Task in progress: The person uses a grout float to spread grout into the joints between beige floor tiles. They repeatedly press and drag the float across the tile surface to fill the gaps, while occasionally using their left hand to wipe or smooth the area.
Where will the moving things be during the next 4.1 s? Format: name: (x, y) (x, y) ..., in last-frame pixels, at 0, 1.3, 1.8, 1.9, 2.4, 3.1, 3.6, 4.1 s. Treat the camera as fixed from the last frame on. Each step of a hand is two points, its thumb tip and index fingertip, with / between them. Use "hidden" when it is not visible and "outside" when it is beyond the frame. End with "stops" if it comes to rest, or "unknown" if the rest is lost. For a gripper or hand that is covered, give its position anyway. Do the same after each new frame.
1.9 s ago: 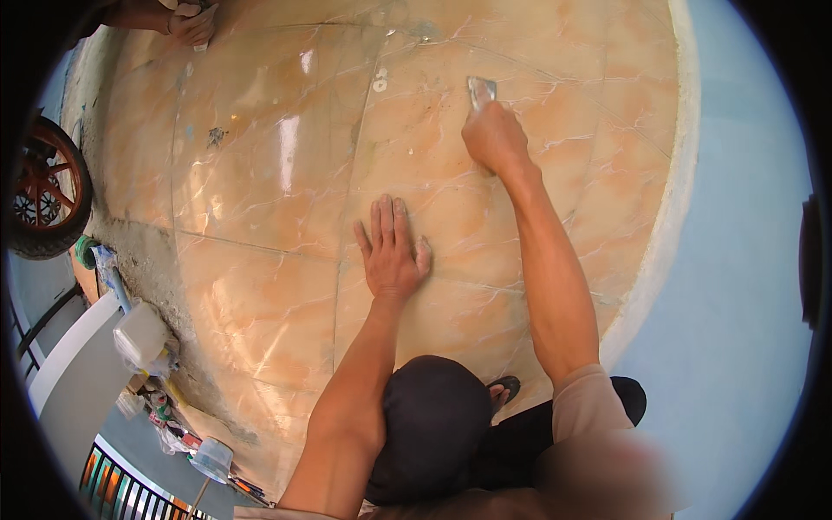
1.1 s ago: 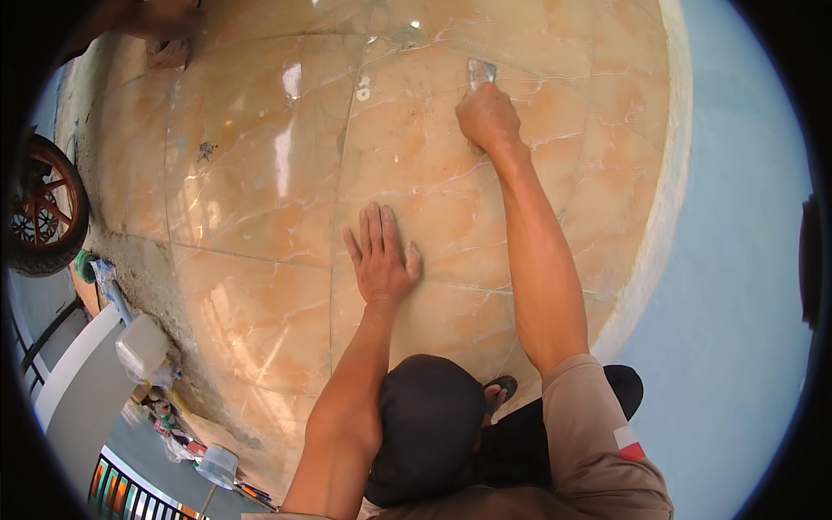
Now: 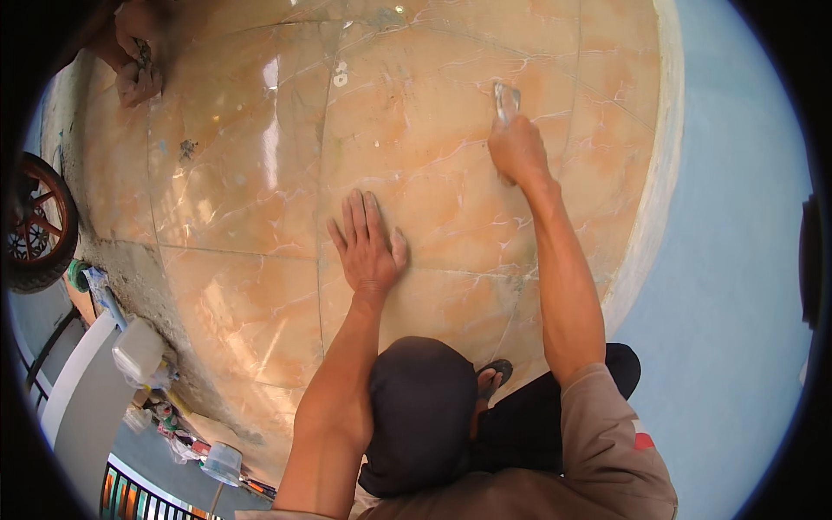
metal putty knife with wooden handle: (508, 117) (526, 96) (519, 106) (503, 190) (471, 196) (419, 141) (422, 67) (410, 53)
right hand: (501, 123)/(509, 97) (525, 109)/(522, 100) (509, 109)/(518, 93) (491, 196)/(502, 163) (462, 206)/(468, 168) (408, 153)/(416, 116) (414, 87)/(423, 67) (398, 79)/(407, 57)

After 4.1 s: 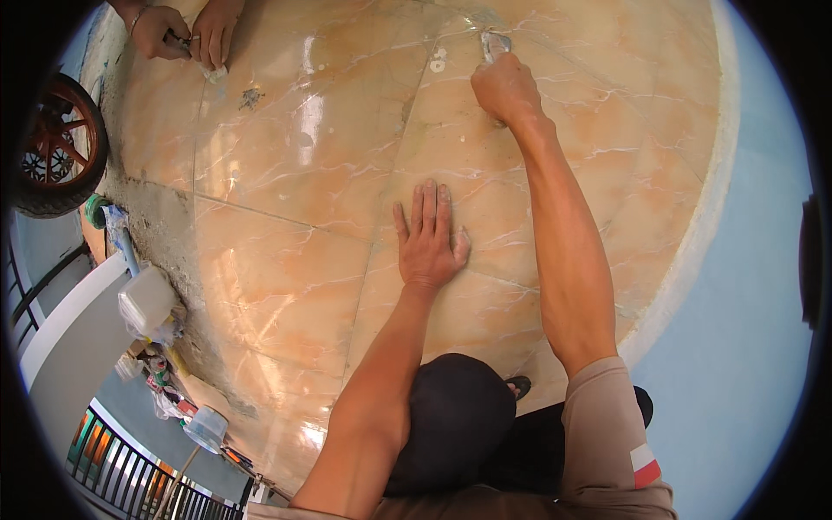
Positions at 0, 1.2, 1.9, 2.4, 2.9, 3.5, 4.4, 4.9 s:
metal putty knife with wooden handle: (497, 57) (519, 203) (539, 205) (520, 156) (489, 152) (520, 124) (500, 108) (480, 98)
left hand: (456, 231)/(440, 188) (451, 234)/(433, 190) (450, 230)/(430, 187) (451, 229)/(430, 185) (456, 228)/(425, 185) (465, 242)/(424, 190) (365, 283)/(345, 233) (364, 285)/(341, 238)
right hand: (482, 80)/(491, 61) (505, 206)/(516, 177) (539, 202)/(556, 218) (516, 154)/(546, 165) (496, 141)/(519, 130) (520, 120)/(546, 117) (488, 112)/(496, 82) (469, 105)/(479, 78)

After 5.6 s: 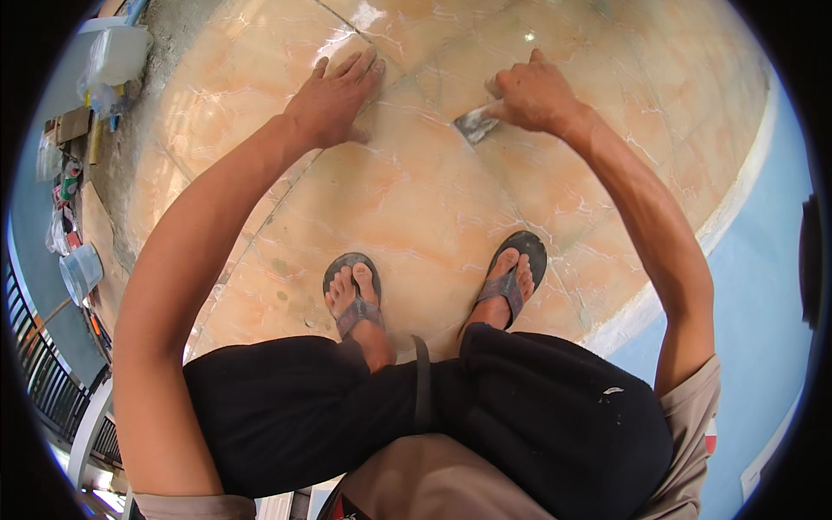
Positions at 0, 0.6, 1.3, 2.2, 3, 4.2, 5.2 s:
metal putty knife with wooden handle: (489, 117) (564, 72) (531, 110) (541, 154) (564, 83) (450, 149) (643, 122)
left hand: (357, 129)/(376, 65) (356, 128)/(377, 61) (351, 131)/(378, 61) (353, 130)/(375, 60) (353, 127)/(381, 58) (421, 153)/(419, 136) (405, 138)/(416, 73)
right hand: (504, 100)/(523, 87) (568, 64)/(582, 59) (543, 104)/(560, 97) (551, 150)/(567, 143) (565, 77)/(579, 72) (458, 151)/(468, 140) (614, 104)/(608, 111)

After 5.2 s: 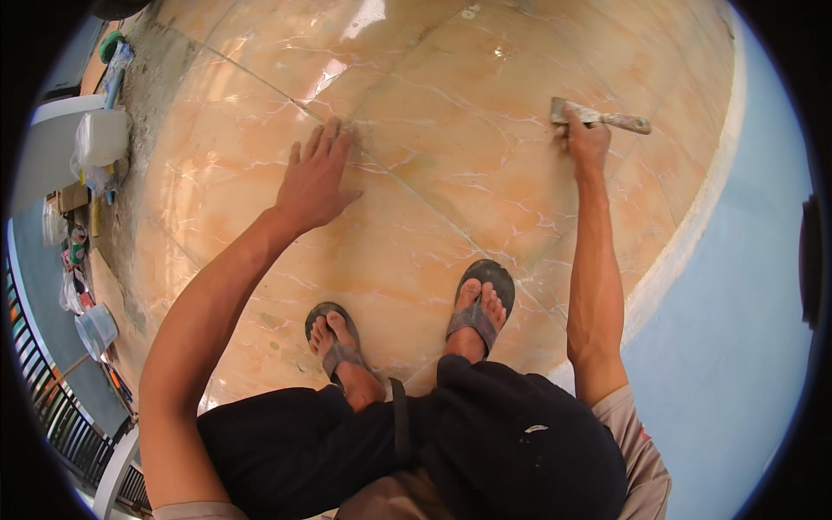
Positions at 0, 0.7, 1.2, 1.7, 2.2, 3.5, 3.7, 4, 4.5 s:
metal putty knife with wooden handle: (595, 117) (517, 63) (590, 39) (458, 150) (540, 146) (462, 109) (589, 74) (473, 102) (455, 87)
right hand: (560, 106)/(556, 116) (501, 63)/(510, 76) (543, 35)/(547, 54) (422, 160)/(427, 166) (508, 138)/(504, 144) (447, 109)/(453, 116) (544, 62)/(540, 77) (452, 106)/(460, 113) (427, 95)/(438, 101)

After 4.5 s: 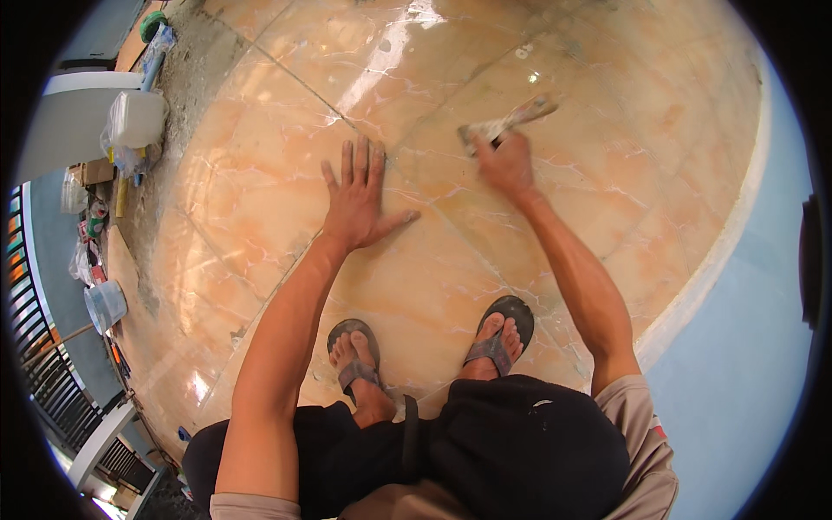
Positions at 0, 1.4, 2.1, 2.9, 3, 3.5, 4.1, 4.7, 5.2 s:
metal putty knife with wooden handle: (506, 125) (477, 102) (458, 115) (464, 120) (450, 137) (471, 138) (484, 153) (501, 153) (522, 153)
right hand: (479, 129)/(487, 136) (459, 103)/(469, 115) (424, 138)/(435, 146) (435, 135)/(445, 142) (432, 145)/(441, 148) (446, 150)/(458, 156) (454, 167)/(463, 172) (472, 168)/(475, 169) (488, 172)/(493, 175)

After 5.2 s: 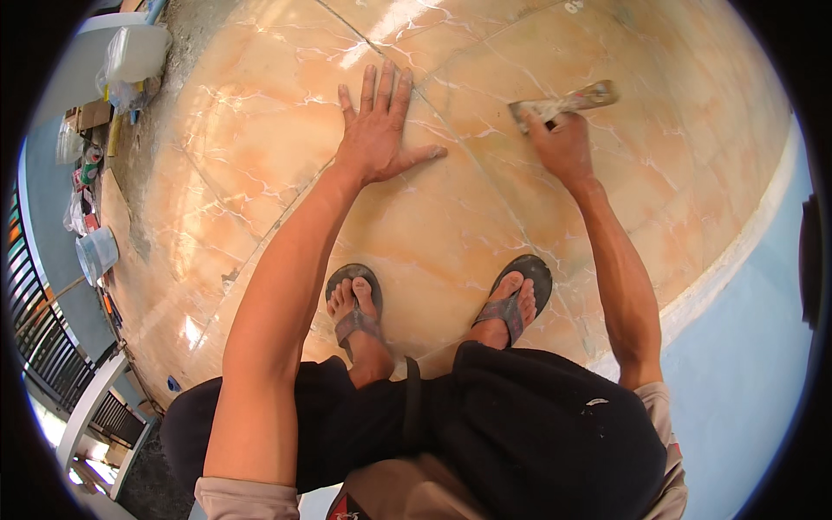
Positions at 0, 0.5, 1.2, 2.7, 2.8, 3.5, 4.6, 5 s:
metal putty knife with wooden handle: (560, 105) (531, 143) (620, 176) (695, 171) (692, 166) (588, 103) (666, 109) (566, 99)
right hand: (521, 118)/(525, 124) (519, 140)/(523, 146) (581, 174)/(576, 177) (646, 140)/(641, 153) (653, 137)/(646, 150) (552, 96)/(559, 117) (631, 91)/(633, 106) (529, 93)/(534, 116)

